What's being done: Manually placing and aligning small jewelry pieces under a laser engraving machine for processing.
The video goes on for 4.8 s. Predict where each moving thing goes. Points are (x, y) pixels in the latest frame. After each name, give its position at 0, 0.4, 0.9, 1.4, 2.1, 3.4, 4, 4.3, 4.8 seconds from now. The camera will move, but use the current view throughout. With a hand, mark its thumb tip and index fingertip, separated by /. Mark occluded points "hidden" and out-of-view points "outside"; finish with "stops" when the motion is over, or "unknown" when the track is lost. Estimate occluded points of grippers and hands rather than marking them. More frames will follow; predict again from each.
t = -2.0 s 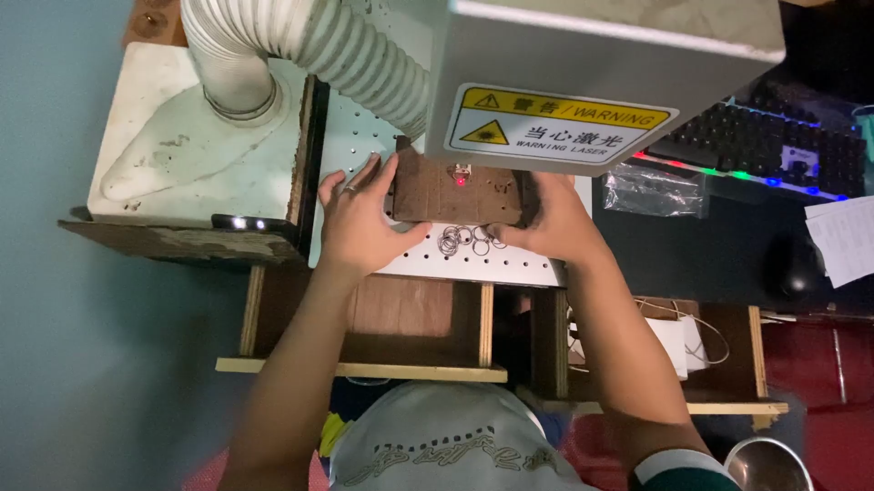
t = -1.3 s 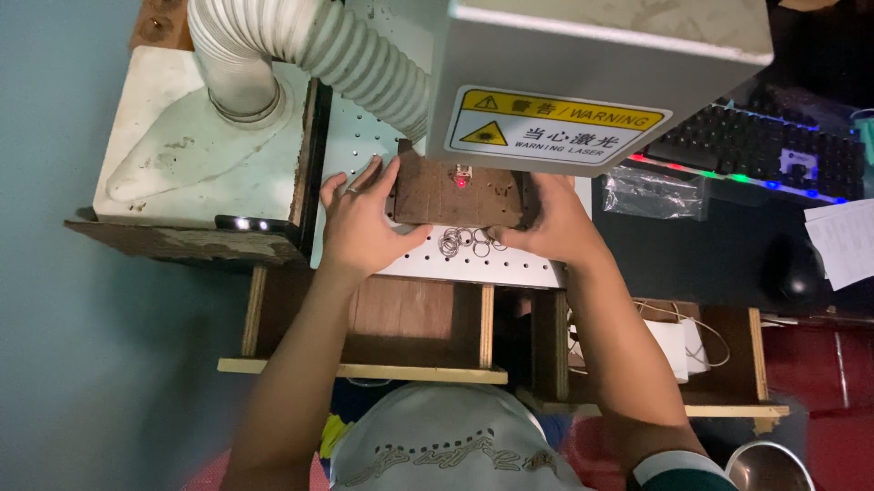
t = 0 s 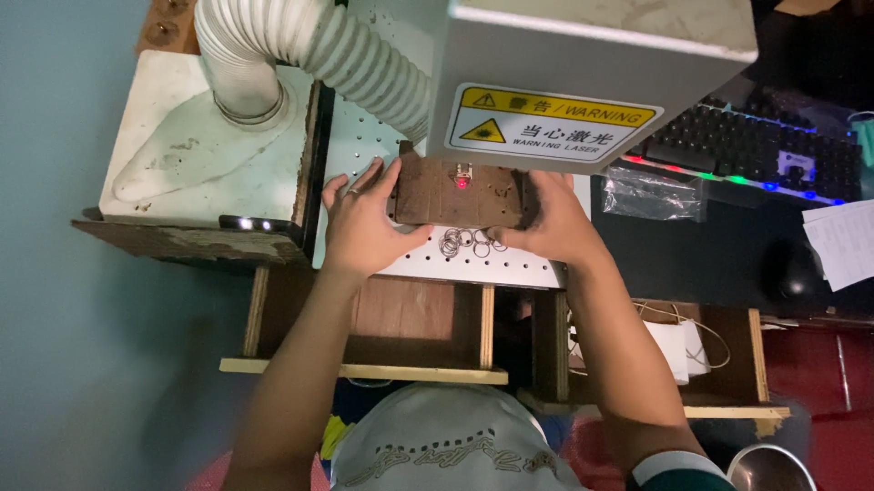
small silver ring: (482, 237) (482, 237) (482, 237) (482, 237) (482, 237) (488, 175) (466, 181) stops
left hand: (438, 227)/(395, 160) (434, 229)/(395, 160) (437, 232)/(394, 161) (421, 218)/(388, 158) (418, 212)/(392, 157) (407, 199)/(400, 172) (423, 209)/(420, 184) (444, 191)/(445, 173) (450, 176)/(457, 172)
right hand: (508, 239)/(512, 170) (507, 239)/(513, 169) (501, 239)/(520, 140) (467, 185)/(460, 179) (495, 230)/(497, 223) (496, 178)/(488, 174) (477, 185)/(479, 176) (473, 187)/(474, 179) (487, 194)/(475, 186)

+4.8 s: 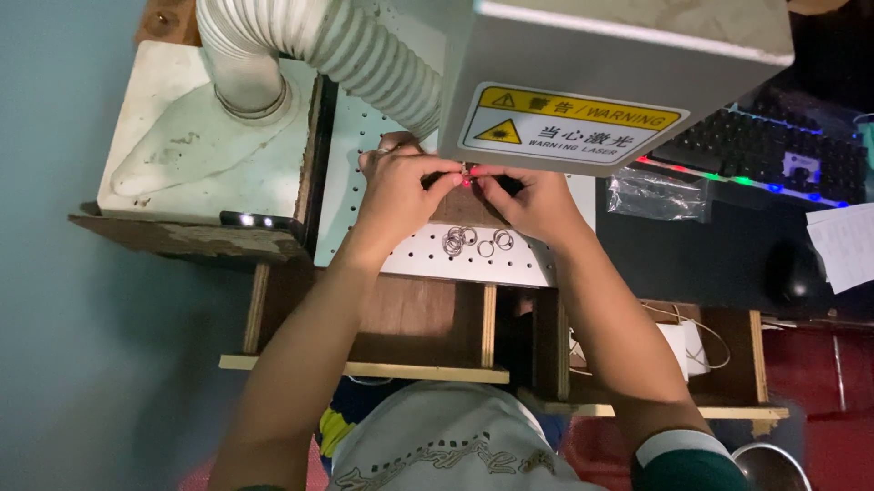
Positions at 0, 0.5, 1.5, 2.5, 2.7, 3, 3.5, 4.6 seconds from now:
left hand: (454, 175)/(462, 171) (456, 176)/(462, 170) (451, 228)/(403, 136) (443, 232)/(399, 136) (447, 229)/(402, 138) (434, 181)/(413, 152) (454, 178)/(455, 175) (459, 178)/(461, 174)
right hand: (491, 193)/(479, 184) (488, 189)/(480, 180) (509, 227)/(526, 137) (493, 187)/(483, 177) (482, 187)/(470, 180) (489, 191)/(481, 183) stops

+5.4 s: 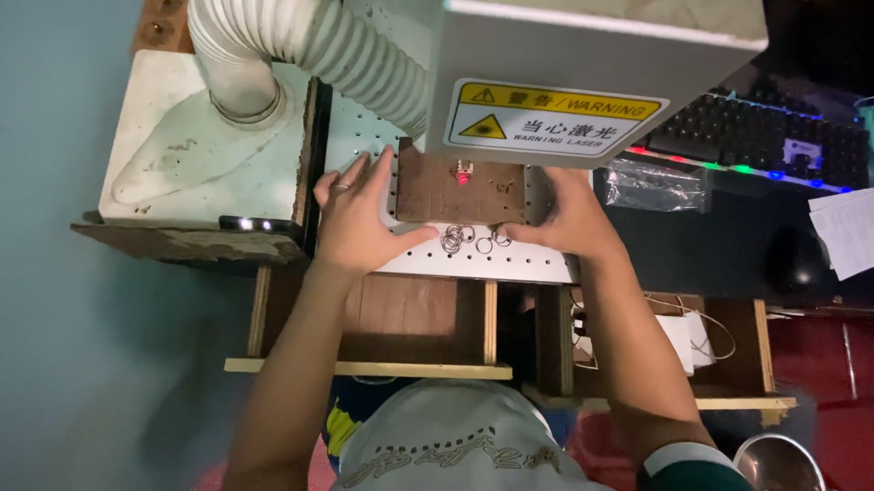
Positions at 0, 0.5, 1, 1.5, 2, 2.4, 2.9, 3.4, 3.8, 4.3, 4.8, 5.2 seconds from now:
right hand: (506, 232)/(521, 153) (499, 232)/(516, 151) (499, 233)/(518, 152) (499, 233)/(518, 147) (498, 232)/(520, 147) (501, 235)/(524, 142) (499, 236)/(521, 143) (481, 193)/(485, 159) (462, 175)/(467, 158) (494, 149)/(493, 137) (500, 156)/(495, 137) (482, 253)/(482, 239)

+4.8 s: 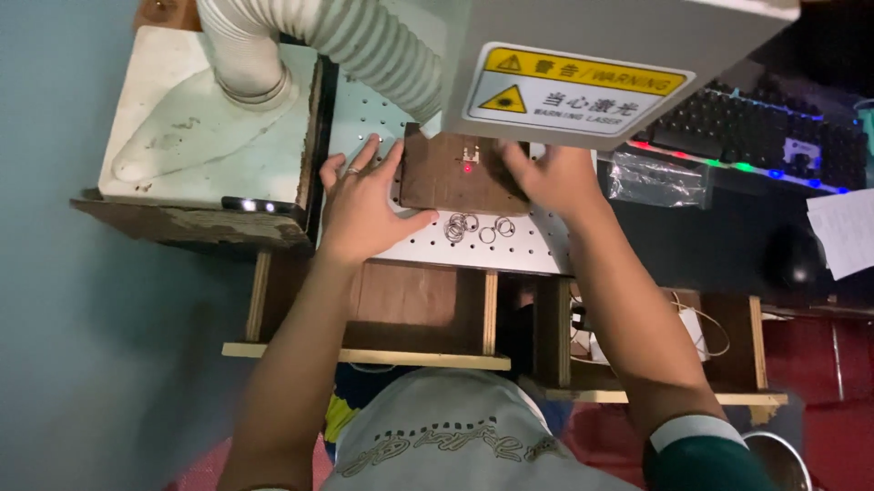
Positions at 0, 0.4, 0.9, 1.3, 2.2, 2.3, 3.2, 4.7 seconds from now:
small silver ring: (488, 235) (486, 232) (495, 199) (489, 166) (473, 168) stops
left hand: (439, 220)/(398, 142) (438, 219)/(400, 140) (438, 217)/(399, 140) (437, 217)/(399, 140) (448, 185)/(442, 168) (456, 177)/(454, 163) (457, 163)/(460, 158) (460, 163)/(459, 159)
right hand: (508, 143)/(504, 124) (487, 241)/(487, 228) (497, 204)/(494, 203) (506, 180)/(496, 168) (495, 178)/(480, 165) (492, 174)/(478, 165) stops

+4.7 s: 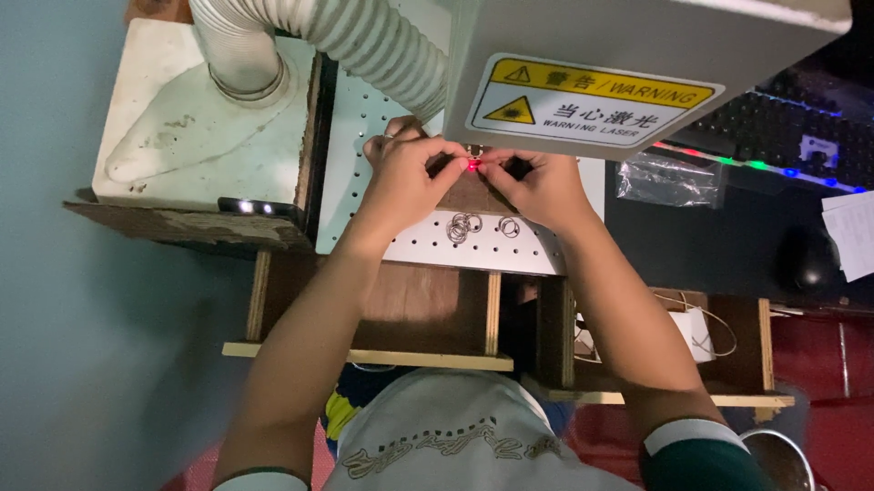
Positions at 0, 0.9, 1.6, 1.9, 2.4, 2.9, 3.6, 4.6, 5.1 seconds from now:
left hand: (462, 162)/(462, 157) (459, 164)/(460, 155) (447, 213)/(425, 137) (454, 240)/(457, 154) (464, 237)/(467, 157) (455, 230)/(441, 149) (457, 238)/(450, 149) (461, 234)/(451, 156) (457, 192)/(448, 155)
right hand: (490, 171)/(487, 166) (496, 165)/(495, 150) (496, 176)/(487, 159) (493, 172)/(479, 160) (496, 172)/(480, 156) (505, 194)/(532, 115) (489, 167)/(482, 162) (468, 168)/(479, 172) (483, 170)/(478, 161)

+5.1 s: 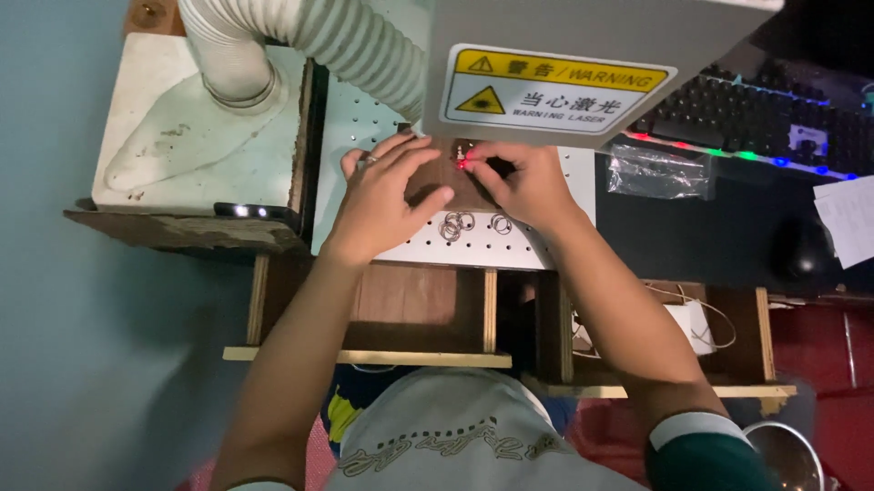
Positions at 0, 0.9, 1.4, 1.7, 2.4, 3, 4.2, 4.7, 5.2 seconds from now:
left hand: (448, 190)/(438, 155) (458, 164)/(461, 161) (455, 162)/(459, 162) (455, 162)/(455, 162) (453, 165)/(454, 149) (430, 214)/(395, 137) stops
right hand: (473, 169)/(468, 159) (476, 171)/(472, 158) (481, 169)/(473, 162) (482, 170)/(473, 163) (483, 170)/(484, 151) (499, 222)/(510, 151) (483, 224)/(499, 143) (485, 224)/(503, 145) (486, 225)/(502, 132)

